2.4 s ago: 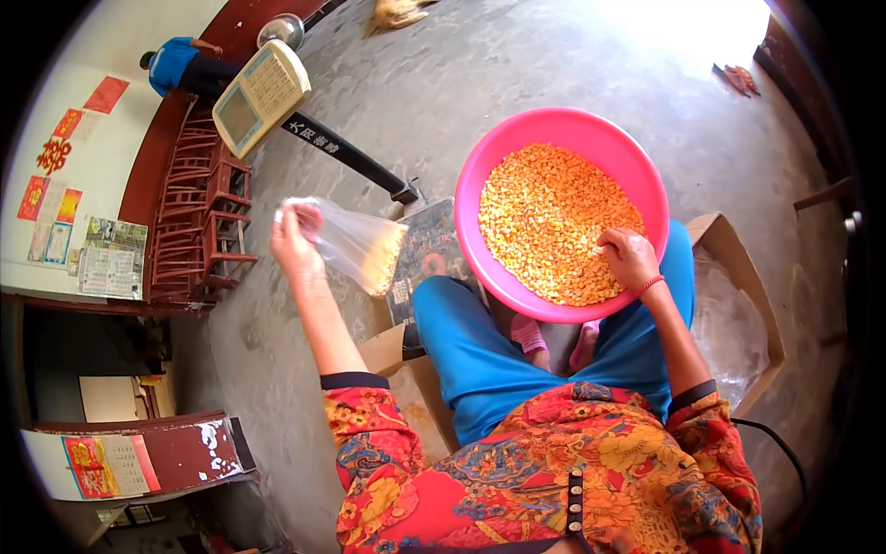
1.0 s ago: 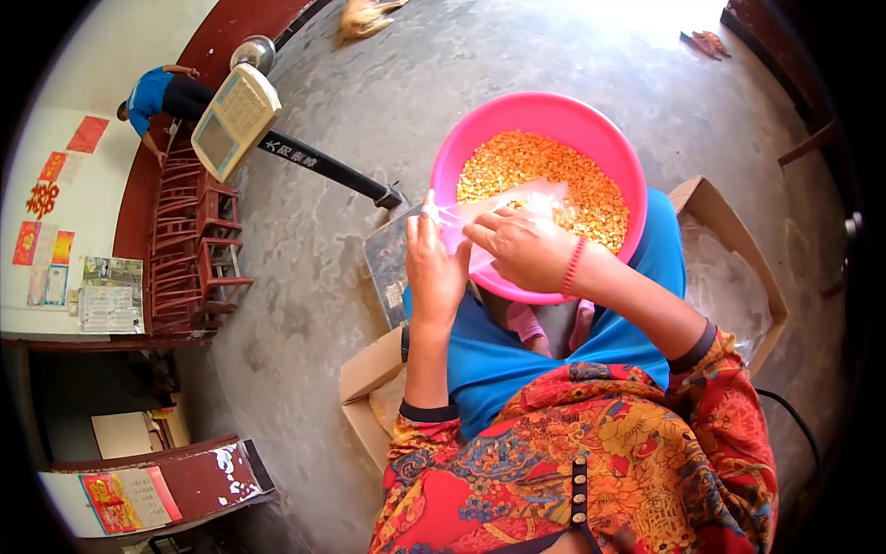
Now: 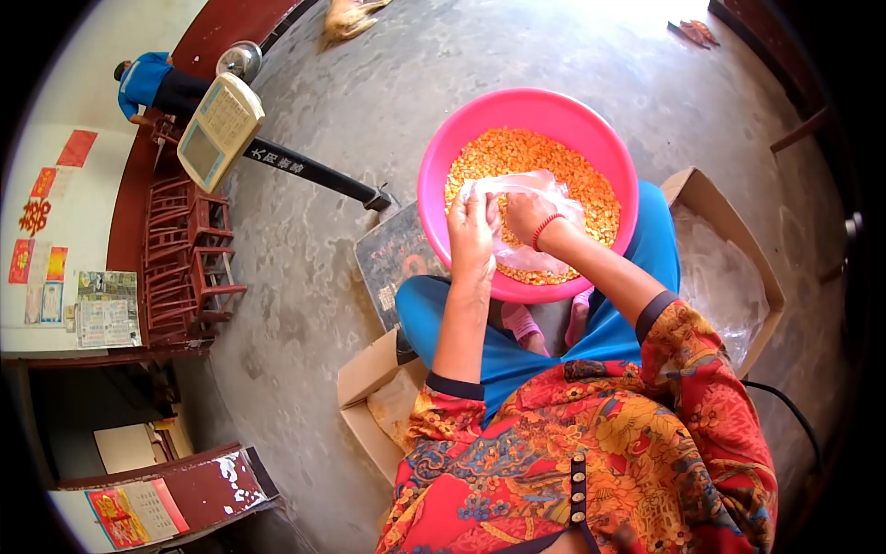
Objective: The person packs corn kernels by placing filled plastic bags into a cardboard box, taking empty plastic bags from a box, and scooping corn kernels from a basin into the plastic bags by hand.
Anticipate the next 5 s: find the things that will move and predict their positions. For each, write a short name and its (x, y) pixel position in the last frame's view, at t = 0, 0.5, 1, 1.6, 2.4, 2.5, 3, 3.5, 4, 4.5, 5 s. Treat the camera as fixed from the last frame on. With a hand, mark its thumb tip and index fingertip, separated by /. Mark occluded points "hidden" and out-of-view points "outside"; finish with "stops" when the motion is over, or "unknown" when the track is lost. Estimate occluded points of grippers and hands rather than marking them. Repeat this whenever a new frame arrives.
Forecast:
clear plastic bag of corn kernels: (519, 215) (528, 229) (497, 229) (506, 215) (506, 216) (499, 227) (507, 239) (494, 218) (465, 219) (460, 194) (488, 194)
left hand: (479, 184)/(490, 186) (517, 166)/(525, 167) (478, 165)/(476, 169) (454, 169)/(447, 151) (527, 210)/(519, 165) (561, 206)/(555, 162) (477, 172)/(477, 131) (442, 160)/(435, 134) (407, 183)/(392, 153) (380, 164)/(357, 132) (430, 159)/(436, 151)
right hand: (513, 213)/(512, 207) (491, 198)/(489, 189) (481, 199)/(478, 197) (498, 107)/(489, 117) (491, 223)/(492, 215) (492, 223)/(491, 214) (469, 195)/(458, 179) (484, 133)/(478, 149) (535, 237)/(505, 188) (523, 136)/(520, 150) (512, 173)/(493, 128)

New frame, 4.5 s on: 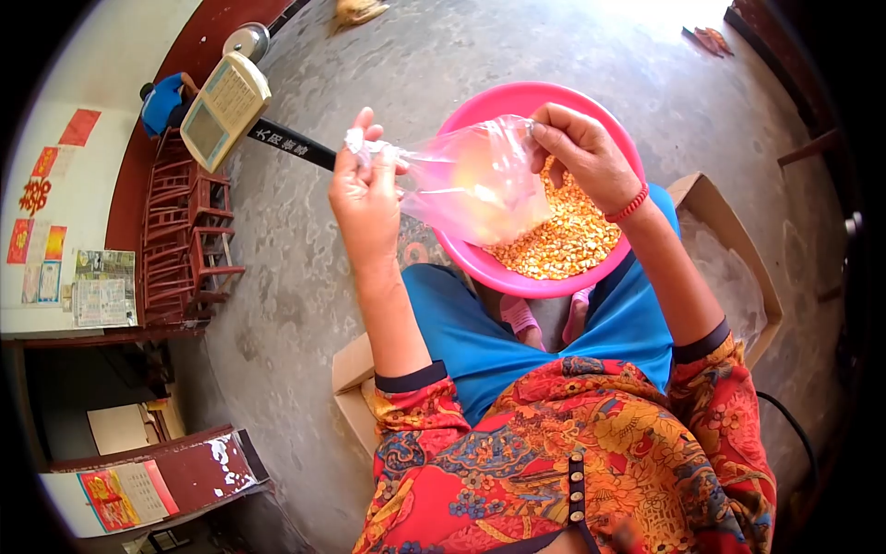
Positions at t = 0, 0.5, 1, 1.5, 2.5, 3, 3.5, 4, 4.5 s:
clear plastic bag of corn kernels: (473, 183) (499, 185) (503, 183) (451, 188) (366, 401) (385, 405) stops
left hand: (390, 148)/(368, 114) (441, 146)/(448, 138) (546, 226)/(524, 169) (485, 184)/(487, 169) (388, 381)/(379, 379) (421, 383)/(426, 381) (404, 368)/(397, 361) (367, 363)/(365, 358) (376, 249)/(376, 239)
right hand: (538, 129)/(533, 143) (524, 166)/(506, 119) (493, 154)/(480, 142) (483, 150)/(463, 121) (525, 165)/(511, 161) (599, 163)/(589, 161) (728, 242)/(725, 237) (705, 331)/(702, 329) (686, 303)/(686, 290)

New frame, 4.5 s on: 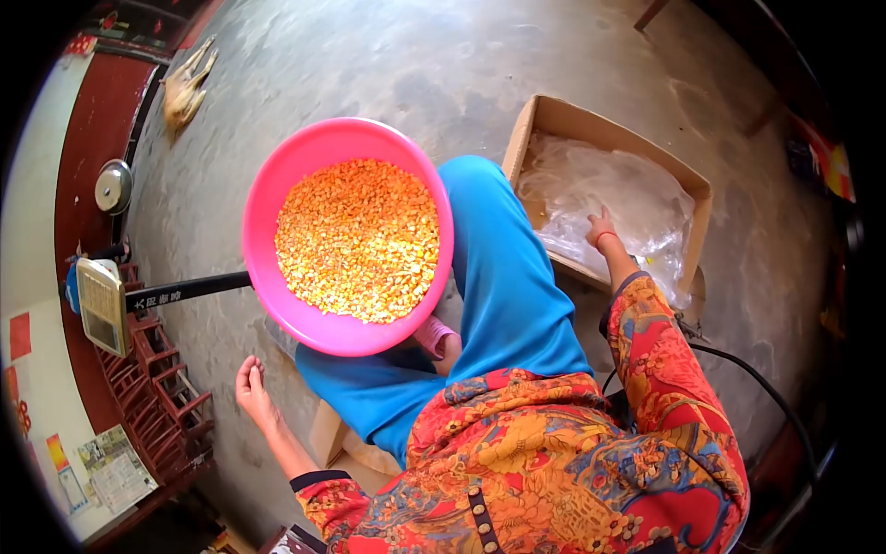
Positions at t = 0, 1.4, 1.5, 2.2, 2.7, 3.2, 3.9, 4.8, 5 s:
clear plastic bag: (609, 222) (369, 275) (359, 296) (357, 271) (363, 277) (384, 275) (356, 262) (379, 266) (386, 269)
left hand: (252, 367)/(249, 357) (289, 339)/(266, 313) (271, 344)/(262, 330) (280, 364)/(277, 361) (280, 361)/(278, 353) (272, 357)/(282, 354) (243, 358)/(261, 358) (278, 318)/(297, 314) (289, 307)/(302, 302)
right hand: (592, 230)/(586, 216) (343, 393)/(348, 397) (352, 379)/(354, 382) (370, 235)/(366, 241) (301, 337)/(301, 335) (308, 322)/(324, 329) (368, 250)/(351, 239) (310, 265)/(297, 257) (324, 321)/(314, 311)

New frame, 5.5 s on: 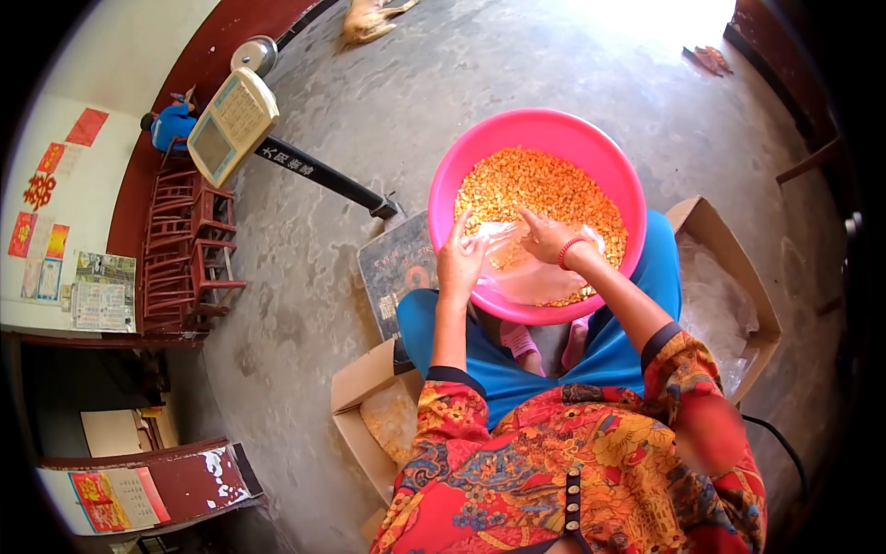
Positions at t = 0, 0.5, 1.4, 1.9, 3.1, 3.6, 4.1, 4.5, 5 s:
clear plastic bag: (533, 266) (532, 254) (525, 263) (535, 249) (524, 258) (522, 244) (527, 243) stops
left hand: (478, 236)/(473, 220) (486, 242)/(478, 213) (481, 254)/(470, 208) (485, 256)/(496, 227) (483, 256)/(468, 214) (483, 254)/(462, 222) (485, 255)/(466, 216) stops
right hand: (525, 236)/(517, 202) (556, 193)/(548, 175) (506, 259)/(495, 242) (541, 181)/(536, 166) (518, 252)/(501, 240) (552, 264)/(530, 232) (546, 204)/(541, 194) (549, 188)/(547, 192) (548, 148)/(545, 159)

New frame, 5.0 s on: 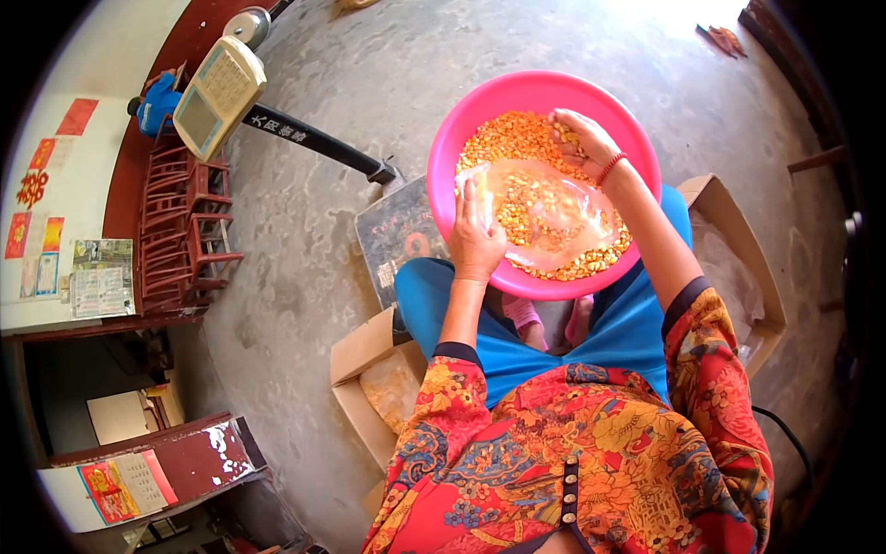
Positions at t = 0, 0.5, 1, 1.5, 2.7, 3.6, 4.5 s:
left hand: (489, 217)/(465, 177) (487, 216)/(465, 179) (490, 213)/(468, 176) (492, 209)/(467, 178) (492, 210)/(469, 175) (478, 214)/(463, 179) (487, 220)/(501, 200)
right hand: (558, 112)/(555, 123) (525, 158)/(520, 157) (552, 173)/(549, 167) (569, 134)/(567, 143) (549, 170)/(547, 166) (521, 141)/(515, 141) (564, 140)/(559, 149)

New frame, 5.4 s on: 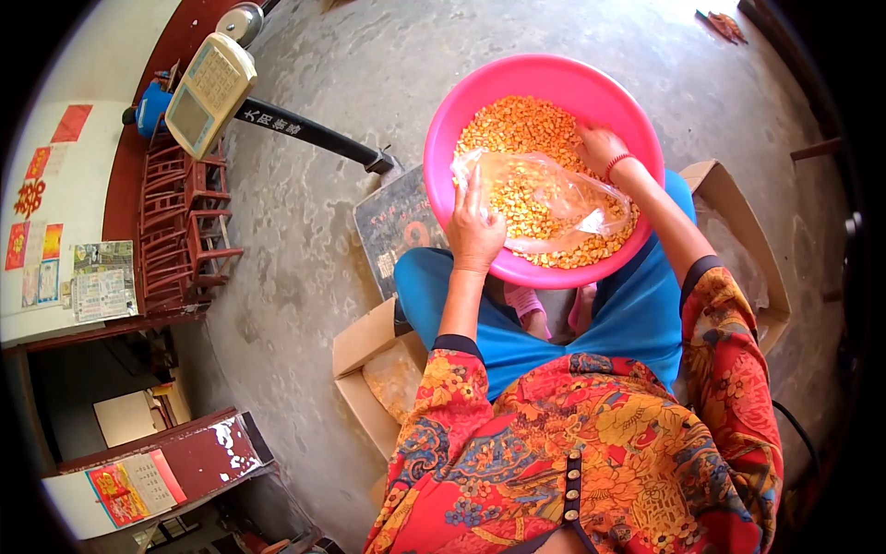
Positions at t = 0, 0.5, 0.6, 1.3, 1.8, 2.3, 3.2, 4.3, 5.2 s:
right hand: (582, 146)/(577, 139) (571, 136)/(568, 144) (574, 130)/(570, 141) (537, 167)/(525, 139) (567, 135)/(568, 134) (563, 162)/(561, 161) (526, 166)/(529, 178) (573, 137)/(570, 144) (529, 119)/(521, 123)

